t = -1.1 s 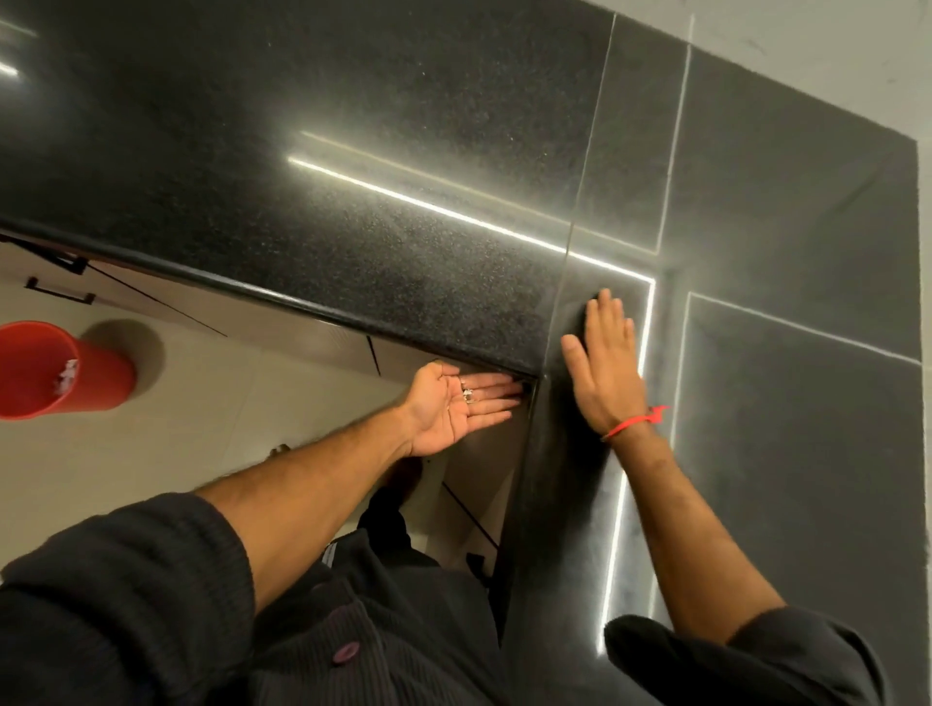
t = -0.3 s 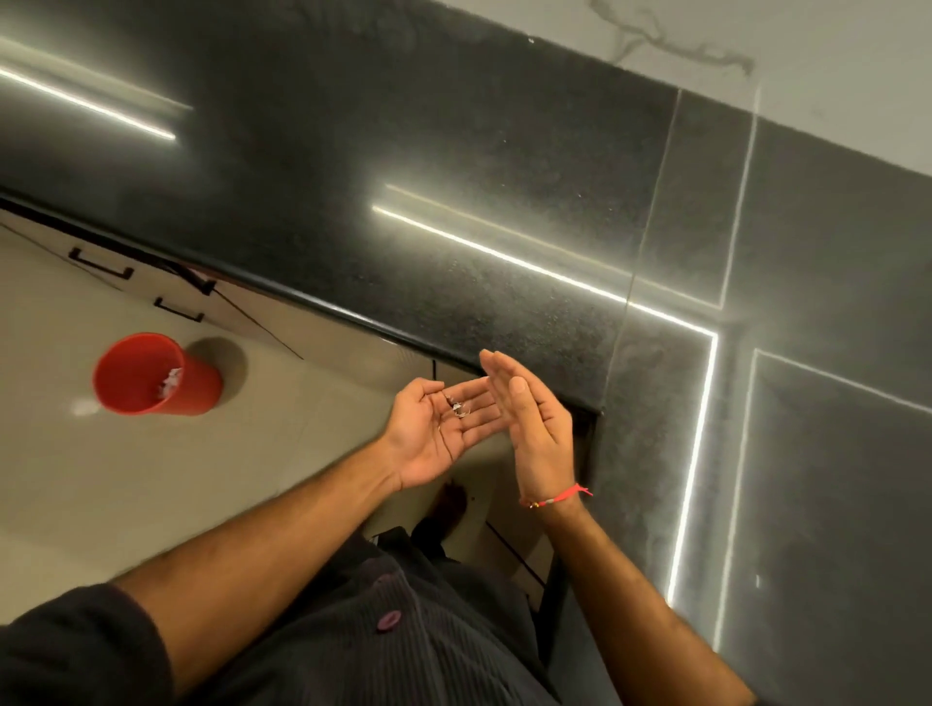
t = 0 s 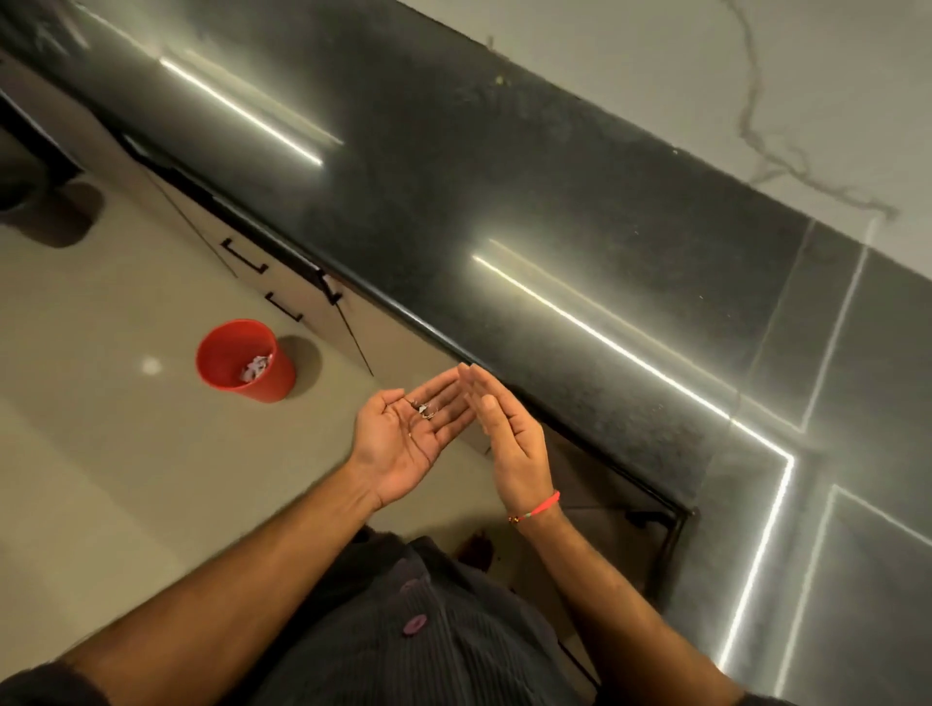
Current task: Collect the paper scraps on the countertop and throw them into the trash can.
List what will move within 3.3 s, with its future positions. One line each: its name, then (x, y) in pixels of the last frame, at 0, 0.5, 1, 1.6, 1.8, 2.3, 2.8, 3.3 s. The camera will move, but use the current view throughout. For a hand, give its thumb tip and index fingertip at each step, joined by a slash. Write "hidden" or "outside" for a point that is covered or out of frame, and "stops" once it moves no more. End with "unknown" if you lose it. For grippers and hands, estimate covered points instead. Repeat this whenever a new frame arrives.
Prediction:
small white paper scraps: (425, 413) (206, 361) (116, 301) (155, 315) hidden hidden hidden hidden
left hand: (413, 392)/(464, 378) (182, 343)/(230, 318) (95, 292)/(134, 267) (141, 301)/(172, 296) (145, 320)/(192, 311) (147, 336)/(194, 337) (191, 323)/(200, 318) (199, 338)/(191, 334)
right hand: (480, 401)/(466, 371) (231, 333)/(219, 312) (133, 270)/(104, 246) (172, 291)/(153, 282) (196, 313)/(191, 305) (200, 314)/(201, 328) (201, 302)/(197, 327) (190, 327)/(191, 323)

